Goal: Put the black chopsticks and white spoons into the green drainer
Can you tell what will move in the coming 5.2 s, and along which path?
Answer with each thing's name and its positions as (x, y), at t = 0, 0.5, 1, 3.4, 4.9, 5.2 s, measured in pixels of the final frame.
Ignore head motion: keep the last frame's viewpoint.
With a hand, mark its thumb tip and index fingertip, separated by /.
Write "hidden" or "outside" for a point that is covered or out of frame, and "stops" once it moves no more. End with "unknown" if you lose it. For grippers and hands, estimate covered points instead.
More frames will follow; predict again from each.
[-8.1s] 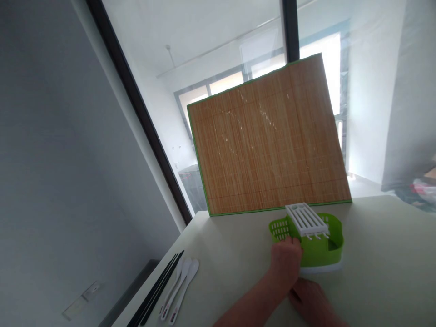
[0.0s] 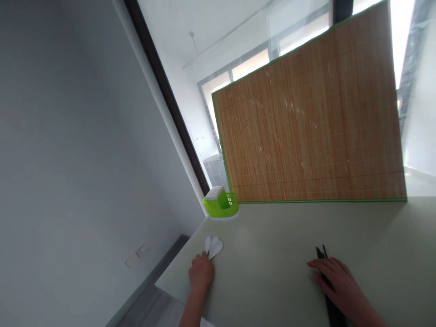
green drainer with white rack: (221, 204) (221, 204) (221, 204) (255, 198) (322, 220) (321, 221)
small white spoon: (207, 249) (230, 242) (344, 251) hidden hidden hidden
two white spoons: (214, 250) (238, 244) (359, 257) (351, 272) (362, 279) (362, 279)
left hand: (207, 263)/(205, 255) (227, 257)/(229, 251) (345, 287)/(345, 262) (249, 186)/(241, 178) (302, 226)/(300, 216) (307, 262)/(313, 258)
right hand: (316, 276)/(308, 267) (316, 271)/(309, 259) (345, 256)/(334, 253) (353, 276)/(347, 266) (349, 272)/(343, 272) (331, 278)/(336, 278)

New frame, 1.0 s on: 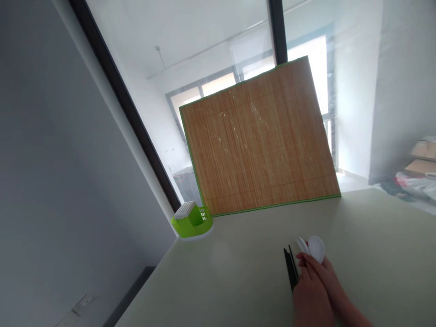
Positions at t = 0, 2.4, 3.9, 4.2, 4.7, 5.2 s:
green drainer with white rack: (192, 222) (227, 211) (286, 224) stops
pair of black chopsticks: (292, 271) (292, 271) (292, 271) (292, 271) (277, 262) (276, 262)
two white spoons: (314, 252) (311, 271) (320, 274) stops
left hand: (308, 283)/(306, 259) (220, 199)/(212, 192) (270, 232)/(267, 222) (277, 267)/(282, 261) (288, 277)/(292, 287) (285, 274)/(290, 283)
right hand: (305, 253)/(298, 251) (312, 270)/(307, 262) (309, 268)/(305, 268) (298, 278)/(301, 276) (299, 282)/(289, 272) (297, 281)/(289, 275)

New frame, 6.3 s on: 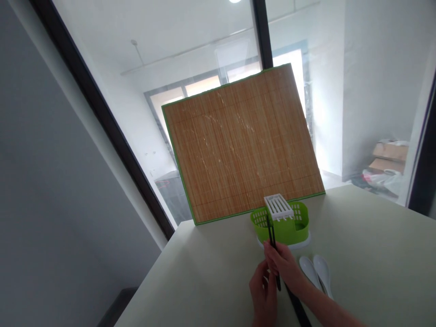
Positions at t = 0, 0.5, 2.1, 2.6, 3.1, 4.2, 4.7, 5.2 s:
pair of black chopsticks: (274, 250) (275, 260) hidden (264, 208) stops
pair of black chopsticks: (296, 302) (296, 302) (296, 302) (296, 302) (296, 302) (287, 284) (287, 261) (285, 261)
right hand: (265, 243)/(271, 259) (263, 246)/(264, 264) (290, 293)/(280, 280) (292, 302)/(280, 277) (286, 289)/(276, 274) (295, 281)/(282, 272) (285, 251)/(281, 246) (284, 249)/(279, 240)

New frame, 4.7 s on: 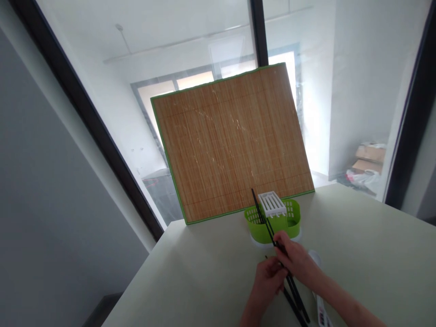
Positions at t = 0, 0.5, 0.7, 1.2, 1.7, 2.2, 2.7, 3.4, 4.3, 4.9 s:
pair of black chopsticks: (283, 259) (281, 259) (284, 258) (285, 261) (269, 242) (250, 201) (257, 206) stops
pair of black chopsticks: (289, 299) (289, 299) (289, 299) (289, 299) (289, 299) (289, 299) (289, 299) (289, 299) (270, 276) (279, 257)
left hand: (285, 267)/(288, 266) (284, 269)/(287, 269) (286, 268)/(289, 264) (282, 262)/(282, 257) (267, 239)/(267, 236) (249, 196)/(246, 198) (258, 206)/(256, 210) (252, 209)/(251, 197) (242, 258)/(241, 251) (260, 263)/(259, 259)
right hand: (278, 248)/(274, 244) (278, 246)/(272, 238) (281, 247)/(276, 242) (281, 248)/(280, 253) (288, 238)/(284, 241) (295, 240)/(290, 240) (289, 245)/(286, 249) (284, 269)/(281, 270) (277, 289)/(271, 285) (273, 266)/(272, 267)

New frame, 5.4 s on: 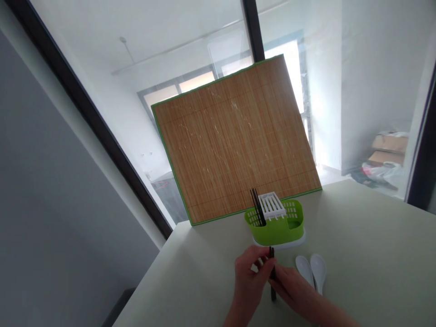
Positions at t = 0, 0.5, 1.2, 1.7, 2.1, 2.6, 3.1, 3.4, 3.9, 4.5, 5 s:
pair of black chopsticks: (272, 273) (257, 247) (250, 206) (256, 207) stops
small white spoon: hidden hidden hidden hidden hidden (303, 274) (291, 288) (284, 274) (249, 204) (253, 212) (252, 212)
left hand: (272, 258)/(274, 254) (247, 227)/(246, 222) (246, 191)/(245, 193) (254, 195)/(254, 198) (248, 232)/(245, 225) (266, 262)/(266, 254) (282, 264)/(280, 255) (274, 254)/(275, 252) (241, 192)/(241, 192) (249, 206)/(248, 205) (246, 208)/(243, 201)
right hand: (272, 280)/(266, 278) (277, 280)/(275, 272) (281, 270)/(279, 273) (282, 265)/(281, 269) (301, 248)/(300, 251) (295, 251)/(296, 254) (289, 258)/(280, 250) (291, 259)/(282, 249) (290, 254)/(284, 250) (288, 250)/(284, 250) (297, 242)/(294, 243)

